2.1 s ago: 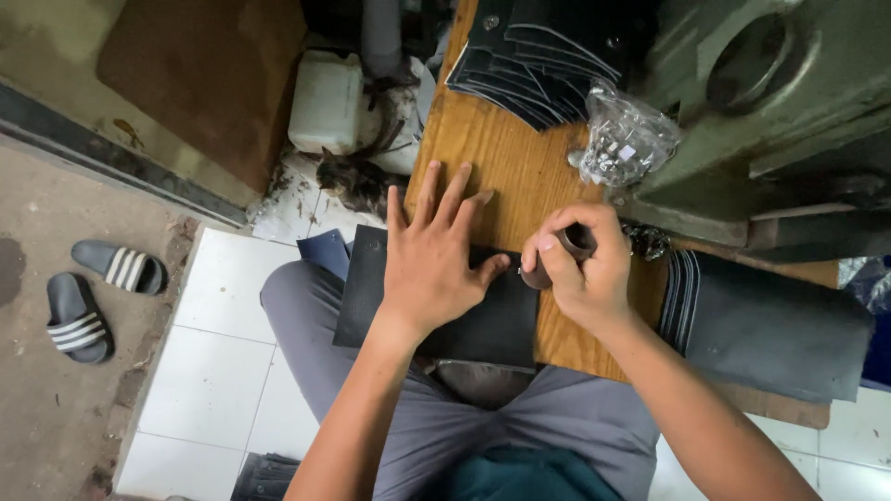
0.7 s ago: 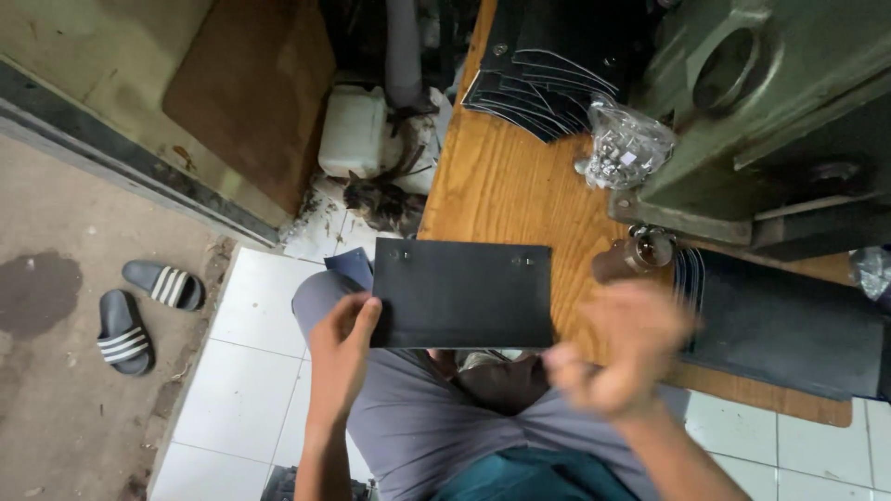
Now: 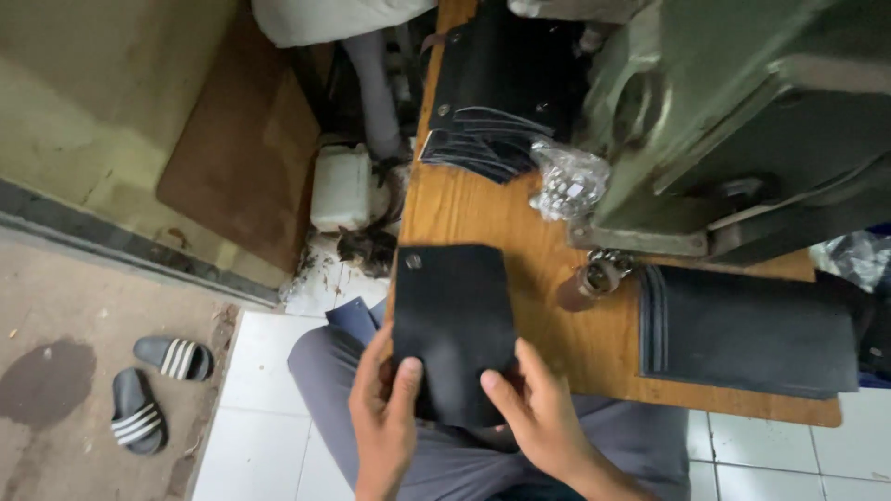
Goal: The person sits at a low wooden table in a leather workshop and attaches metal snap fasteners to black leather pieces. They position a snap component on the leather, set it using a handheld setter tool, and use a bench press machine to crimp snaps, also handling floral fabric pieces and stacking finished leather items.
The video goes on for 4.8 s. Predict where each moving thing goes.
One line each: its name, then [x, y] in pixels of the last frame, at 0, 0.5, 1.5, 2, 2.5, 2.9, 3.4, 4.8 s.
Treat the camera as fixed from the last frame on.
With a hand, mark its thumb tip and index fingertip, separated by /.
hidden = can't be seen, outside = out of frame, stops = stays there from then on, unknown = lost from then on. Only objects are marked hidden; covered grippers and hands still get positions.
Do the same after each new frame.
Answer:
black leather piece with two snaps: [452, 331] [484, 89] [467, 108] [512, 69] stops
black leather piece with floral lining: [759, 331] [759, 331] [759, 331] [759, 331] [759, 331] [759, 331] [811, 337] [450, 298]
brown cylindrical setter tool: [588, 285] [588, 285] [588, 285] [588, 285] [588, 285] [588, 285] [588, 285] [527, 203]
left hand: [413, 368]/[399, 328] [442, 99]/[438, 71] [411, 129]/[414, 128] [435, 78]/[434, 74] [493, 182]/[491, 171] [672, 386]/[657, 320] [698, 418]/[676, 347] [444, 399]/[462, 392]
right hand: [490, 383]/[491, 352] [522, 433]/[514, 402] unknown

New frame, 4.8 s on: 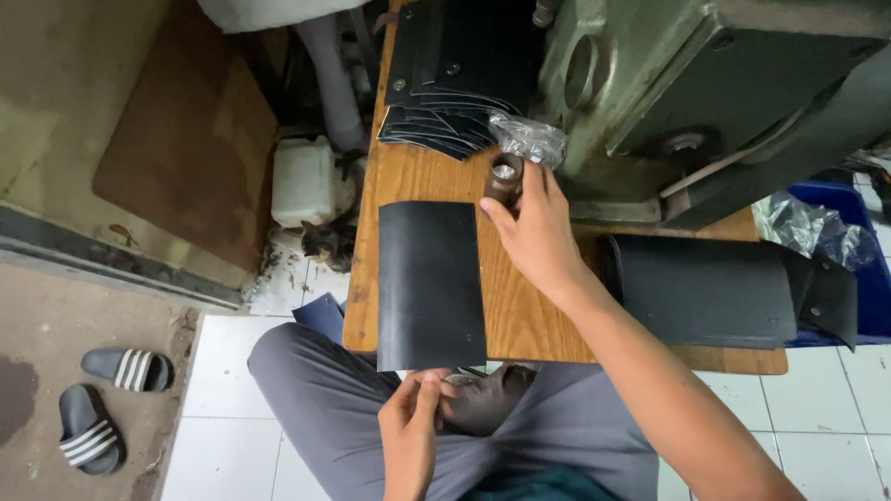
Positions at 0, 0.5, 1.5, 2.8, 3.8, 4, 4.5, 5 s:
clump of metal snap fasteners: hidden [545, 241] [578, 258] [575, 231] stops
round metal snap fastener: hidden hidden [494, 333] [512, 341] [511, 355] [495, 398] [564, 337] [517, 366]
round metal snap fastener: hidden hidden [485, 338] [503, 347] [507, 358] [473, 361] [491, 306] [509, 251]
left hand: [432, 383]/[449, 376] [403, 362]/[412, 387] [499, 347]/[494, 321] [511, 353]/[503, 335] [509, 364]/[501, 356] [467, 358]/[469, 357] [529, 281]/[530, 250] [511, 362]/[513, 359]
right hand: [486, 204]/[509, 160] [544, 264]/[553, 226] [576, 277]/[584, 238] [521, 358]/[517, 334] [517, 361]/[520, 355] [507, 396]/[508, 402] [567, 346]/[570, 341] [517, 379]/[532, 385]

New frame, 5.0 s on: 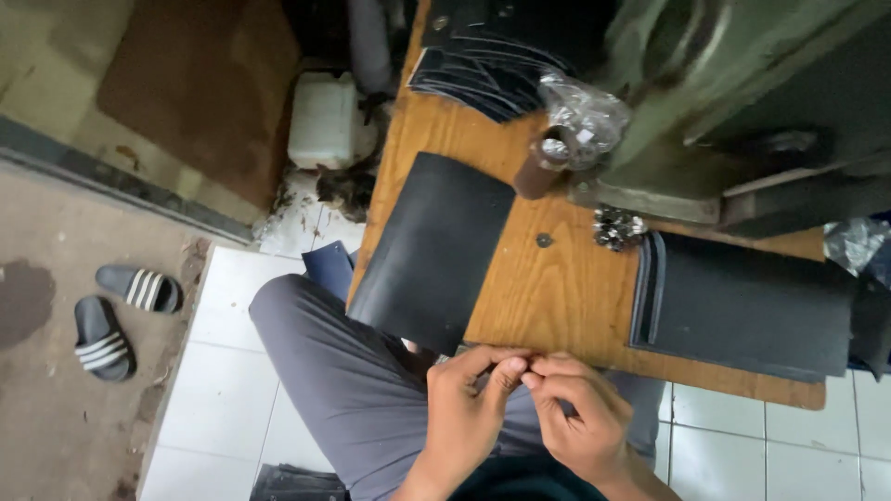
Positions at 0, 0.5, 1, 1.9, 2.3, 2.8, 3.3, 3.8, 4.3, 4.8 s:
black leather piece with floral lining: [433, 252] [433, 252] [433, 252] [396, 259] [396, 256] [420, 255] [417, 259] [394, 270] [377, 280] [383, 259]
round metal snap fastener: [529, 365] [479, 376] [454, 380] [424, 361] [409, 352] [415, 349] hidden hidden hidden [359, 327]
round metal snap fastener: [544, 239] [544, 239] [544, 239] [544, 239] [544, 239] [544, 239] [544, 239] [544, 239] [530, 244] [498, 264]
left hand: [523, 361]/[526, 357] [463, 387]/[474, 382] [447, 383]/[465, 389] [388, 355]/[405, 356] [395, 353]/[405, 351] [396, 360]/[399, 367] [395, 357]/[395, 363] [364, 349]/[374, 347] [330, 352]/[334, 357] [354, 334]/[367, 333]
right hand: [526, 379]/[542, 387] [486, 389]/[508, 394] [452, 398]/[457, 372] [460, 347]/[463, 332] [416, 343]/[410, 341] [426, 343]/[437, 316] [417, 337]/[451, 329] [522, 254]/[522, 226] [530, 254]/[530, 239] [530, 258]/[534, 255]

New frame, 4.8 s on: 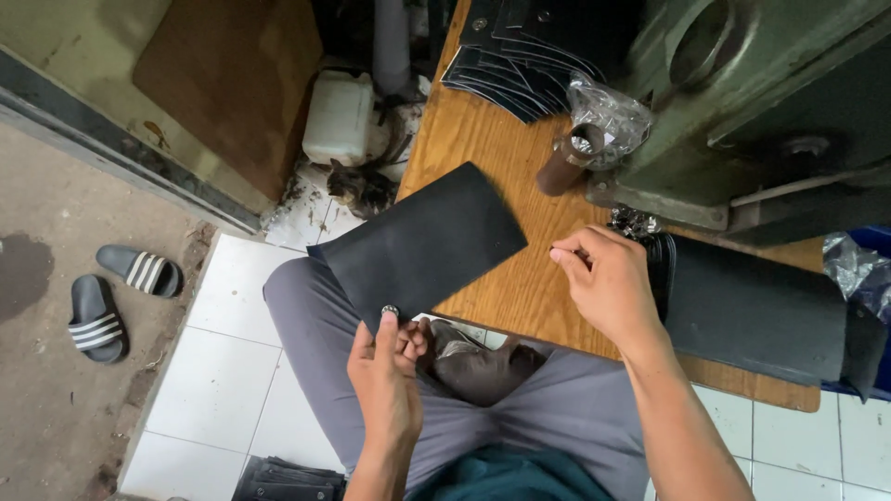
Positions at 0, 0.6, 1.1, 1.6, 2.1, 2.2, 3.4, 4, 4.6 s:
black leather piece with floral lining: [415, 250] [393, 291] [407, 281] [419, 282] [425, 294] [429, 300] [465, 363] [449, 352] [425, 311]
round metal snap fastener: [390, 312] [355, 356] [358, 364] [376, 371] [397, 399] [406, 405] hidden hidden [381, 403]
round metal snap fastener: [526, 263] [489, 283] [560, 287] [564, 291] [547, 291] [542, 291] [546, 297] [541, 313] [523, 320]
left hand: [386, 318]/[396, 318] [411, 313]/[431, 307] [432, 309]/[467, 307] [456, 316]/[473, 315] [472, 330]/[494, 312] [482, 334]/[501, 317] [499, 363]/[495, 353] [483, 359]/[455, 322] [464, 350]/[460, 326]
right hand: [558, 259]/[561, 256] [497, 290]/[493, 278] [570, 292]/[563, 277] [572, 295]/[568, 279] [555, 302]/[553, 290] [552, 302]/[547, 294] [556, 295]/[528, 292] [550, 318]/[527, 289] [530, 332]/[548, 327]

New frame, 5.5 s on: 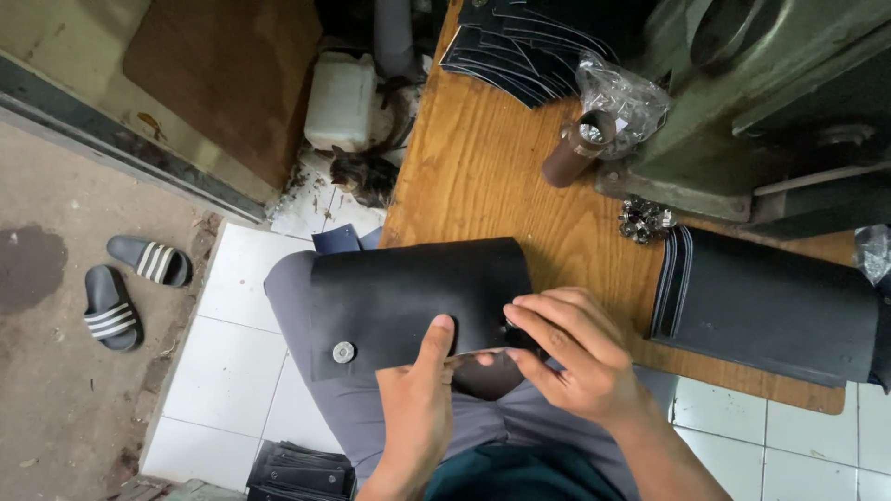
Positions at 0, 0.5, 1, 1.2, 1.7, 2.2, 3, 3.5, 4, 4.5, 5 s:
black leather piece with floral lining: [420, 306] [421, 315] [444, 312] [443, 382] [450, 396] [446, 404] [469, 395] [470, 395] [478, 355] [462, 286] [482, 260]
brown cylindrical setter tool: [578, 149] [578, 149] [578, 149] [578, 149] [578, 149] [578, 149] [578, 149] [578, 149] [578, 149] [578, 149] [567, 132]
left hand: [441, 326]/[441, 305] [446, 330]/[444, 308] [496, 367]/[491, 337] [508, 354]/[496, 334] [497, 343]/[485, 344] [495, 353]/[487, 355] [494, 387]/[490, 366] [490, 369]/[486, 355] [466, 315]/[466, 310] [334, 264]/[337, 245] [428, 305]/[440, 331]
right hand: [504, 344]/[509, 309] [523, 326]/[510, 314] [540, 354]/[530, 353] [526, 373]/[510, 381] [518, 370]/[512, 379] [512, 379]/[511, 381] [521, 377]/[519, 384] [529, 358]/[516, 367] [542, 317]/[533, 278] [534, 248]/[535, 243] [546, 143]/[577, 88]

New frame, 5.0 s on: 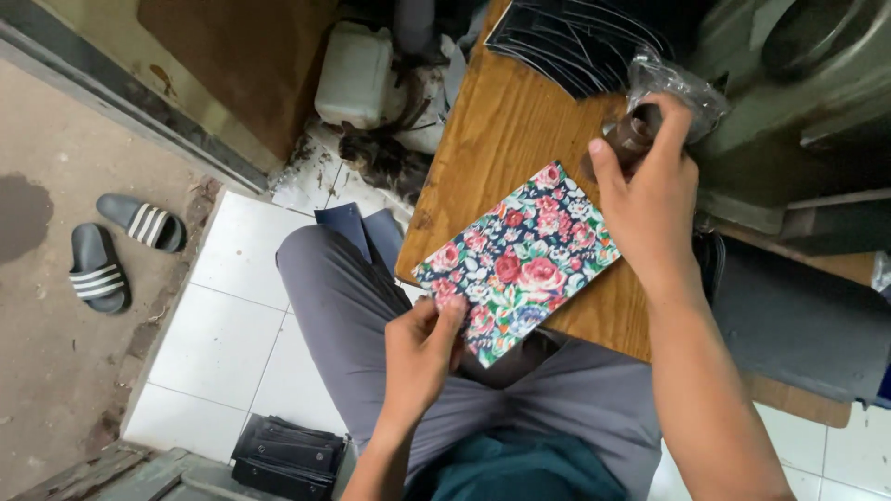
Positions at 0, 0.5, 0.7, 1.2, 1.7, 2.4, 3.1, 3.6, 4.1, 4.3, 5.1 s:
brown cylindrical setter tool: [624, 142] [528, 236] [512, 240] [452, 230] [461, 230] [471, 232] [482, 226] [490, 218] [469, 223] [460, 241] [479, 215]
left hand: [456, 302]/[464, 329] [463, 281]/[430, 247] [466, 279]/[433, 243] [462, 276]/[426, 245] [458, 277]/[426, 242] [458, 278]/[426, 244] [459, 282]/[427, 247] [460, 283]/[430, 247] [462, 282]/[428, 243] stops
right hand: [601, 151]/[647, 98] [520, 252]/[530, 209] [498, 232]/[511, 207] [414, 234]/[420, 231] [420, 232]/[433, 235] [437, 235]/[447, 235] [449, 234]/[460, 234] [470, 222]/[475, 217] [455, 223]/[457, 219] [426, 253]/[430, 247] [463, 212]/[463, 207]

